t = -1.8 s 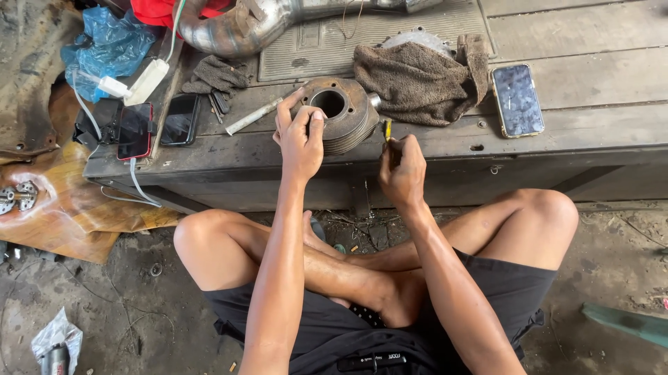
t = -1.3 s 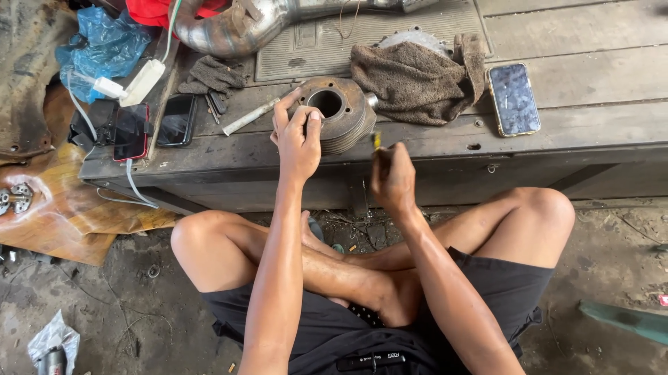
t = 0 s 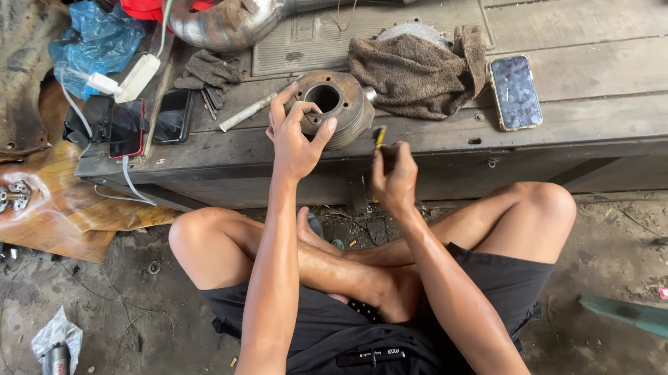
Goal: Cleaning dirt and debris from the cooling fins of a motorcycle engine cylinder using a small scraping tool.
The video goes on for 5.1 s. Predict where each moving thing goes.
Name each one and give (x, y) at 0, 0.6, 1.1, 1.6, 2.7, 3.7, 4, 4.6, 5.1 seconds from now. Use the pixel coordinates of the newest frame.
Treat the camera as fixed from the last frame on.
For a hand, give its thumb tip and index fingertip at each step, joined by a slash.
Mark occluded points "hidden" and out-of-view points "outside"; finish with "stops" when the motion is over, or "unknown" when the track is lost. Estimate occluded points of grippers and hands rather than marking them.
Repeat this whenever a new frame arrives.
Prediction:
small yellow-handled wire brush: (379, 144) (352, 158) (362, 154) (380, 139) (361, 157) (368, 152) (358, 158) (359, 156) (359, 152)
left hand: (334, 120)/(320, 117) (345, 126)/(321, 117) (354, 124)/(323, 117) (318, 116)/(325, 114) stops
right hand: (376, 152)/(382, 152) (350, 163)/(356, 162) (361, 157)/(365, 161) (379, 149)/(384, 151) (359, 159)/(364, 164) (366, 153)/(368, 156) (358, 160)/(361, 164) (358, 159)/(362, 164) (361, 153)/(365, 158)

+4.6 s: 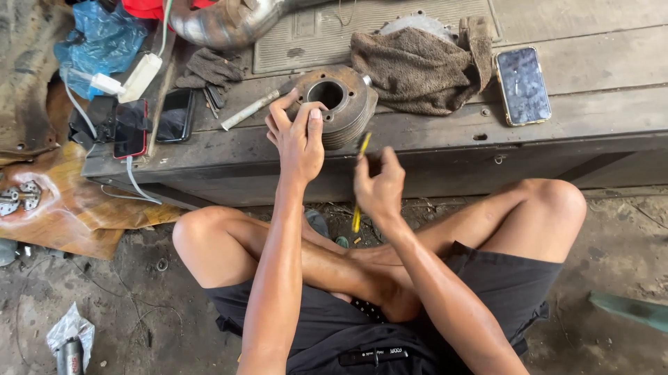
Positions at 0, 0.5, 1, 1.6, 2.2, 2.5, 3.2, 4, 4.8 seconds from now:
small yellow-handled wire brush: (362, 154) (362, 151) (364, 156) (357, 154) (357, 152) (386, 141) (360, 153) (370, 143) (378, 145)
left hand: (315, 112)/(324, 115) (315, 113)/(323, 115) (315, 112)/(324, 115) (315, 113)/(324, 115) (315, 113)/(324, 116) (329, 124)/(326, 114) (322, 120)/(326, 106) (317, 123)/(326, 108) (313, 120)/(325, 110)
right hand: (361, 157)/(365, 163) (364, 151)/(367, 157) (365, 158)/(369, 162) (357, 154)/(360, 160) (358, 153)/(358, 158) (391, 133)/(393, 139) (357, 158)/(359, 158) (370, 146)/(372, 146) (379, 149)/(380, 150)

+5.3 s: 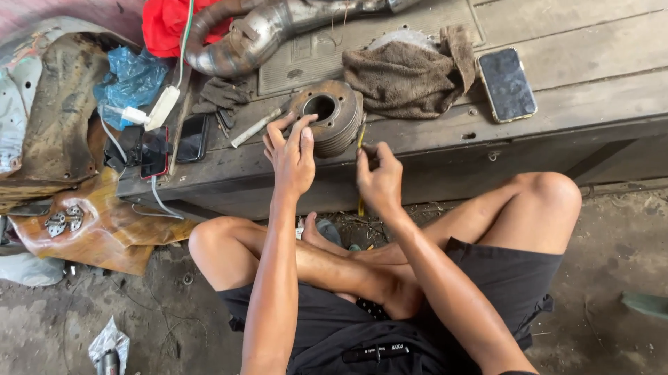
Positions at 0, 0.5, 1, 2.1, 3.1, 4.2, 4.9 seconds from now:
finned metal engine cylinder: (328, 118) (325, 119) (320, 120) (322, 116) (315, 114) (315, 123) (321, 120)
small yellow-handled wire brush: (361, 146) (395, 126) (371, 123) (357, 115) (333, 116) (333, 92) (406, 155)
left hand: (307, 130)/(317, 119) (284, 129)/(294, 108) (333, 157)/(303, 105) (344, 145)/(288, 110) (338, 139)/(290, 109) (340, 144)/(289, 110) (344, 149)/(290, 110)
right hand: (361, 152)/(362, 154) (398, 134)/(399, 134) (360, 127)/(358, 124) (355, 125)/(357, 124) (330, 125)/(331, 124) (330, 98)/(331, 92) (411, 164)/(409, 150)

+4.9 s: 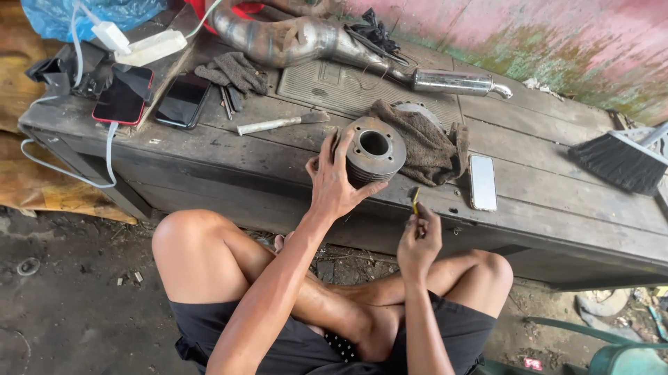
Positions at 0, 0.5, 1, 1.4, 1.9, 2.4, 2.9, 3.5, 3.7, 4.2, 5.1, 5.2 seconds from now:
finned metal engine cylinder: (374, 152) (370, 153) (368, 152) (366, 143) (365, 152) (372, 158) (393, 170) (408, 170) (407, 165) (417, 160) stops
small yellow-handled wire brush: (415, 208) (403, 210) (405, 211) (410, 212) (405, 217) (409, 218) (418, 216) (417, 195) (417, 184) (412, 185) (417, 194) (408, 197)
left hand: (385, 186)/(348, 130) (371, 145)/(336, 131) (361, 146)/(343, 132) (361, 140)/(338, 111) (358, 158)/(346, 122) (365, 160)/(372, 127) (388, 174)/(402, 145) (400, 148)/(413, 147) (398, 146)/(413, 145) (400, 147)/(415, 145) stops
right hand: (417, 217)/(421, 205) (405, 222)/(408, 209) (407, 221)/(410, 208) (411, 219)/(414, 207) (403, 223)/(408, 210) (410, 224)/(414, 209) (417, 221)/(422, 209) (413, 193)/(415, 191) (415, 182)/(417, 180) (407, 184)/(406, 185) (414, 192)/(415, 194) (405, 192)/(405, 195)

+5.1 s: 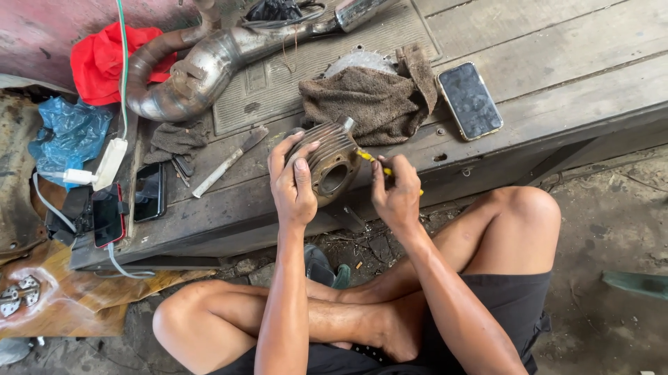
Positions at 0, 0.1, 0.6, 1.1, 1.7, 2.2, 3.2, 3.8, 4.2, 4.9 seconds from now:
small yellow-handled wire brush: (382, 167) (373, 175) (374, 172) (366, 175) (365, 179) (364, 180) (365, 175) (369, 172) (365, 171) (336, 191)
right hand: (378, 166)/(381, 168) (367, 172)/(369, 174) (372, 172)/(374, 176) (366, 174)/(367, 179) (366, 179)/(367, 186) (366, 181)/(367, 187) (368, 176)/(370, 184) (371, 174)/(372, 180) (367, 177)/(367, 183) (336, 193)/(336, 202)

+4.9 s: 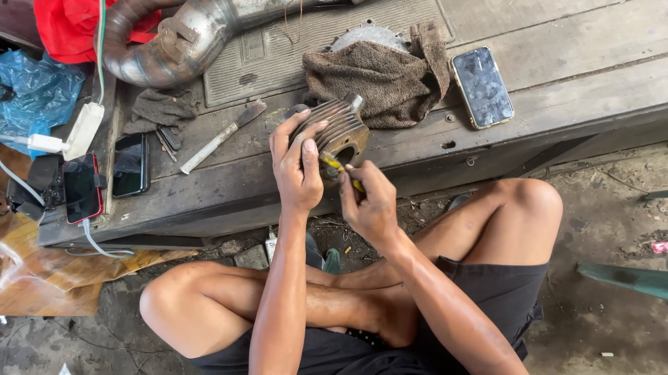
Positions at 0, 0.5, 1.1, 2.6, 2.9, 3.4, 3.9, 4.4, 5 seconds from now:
small yellow-handled wire brush: (343, 173) (378, 144) (371, 147) (344, 172) (338, 179) (338, 183) (340, 178) (345, 186) (342, 185)
left hand: (305, 140)/(325, 122) (305, 144)/(324, 123) (300, 150)/(325, 123) (297, 160)/(331, 116) (292, 160)/(330, 115) (295, 156)/(330, 115) (302, 153)/(331, 114) (296, 150)/(329, 114) (295, 153)/(327, 115)
right hand: (344, 175)/(344, 184) (384, 148)/(383, 153) (376, 154)/(375, 152) (348, 181)/(349, 183) (340, 184)/(345, 189) (339, 189)/(345, 192) (343, 184)/(347, 187) stops

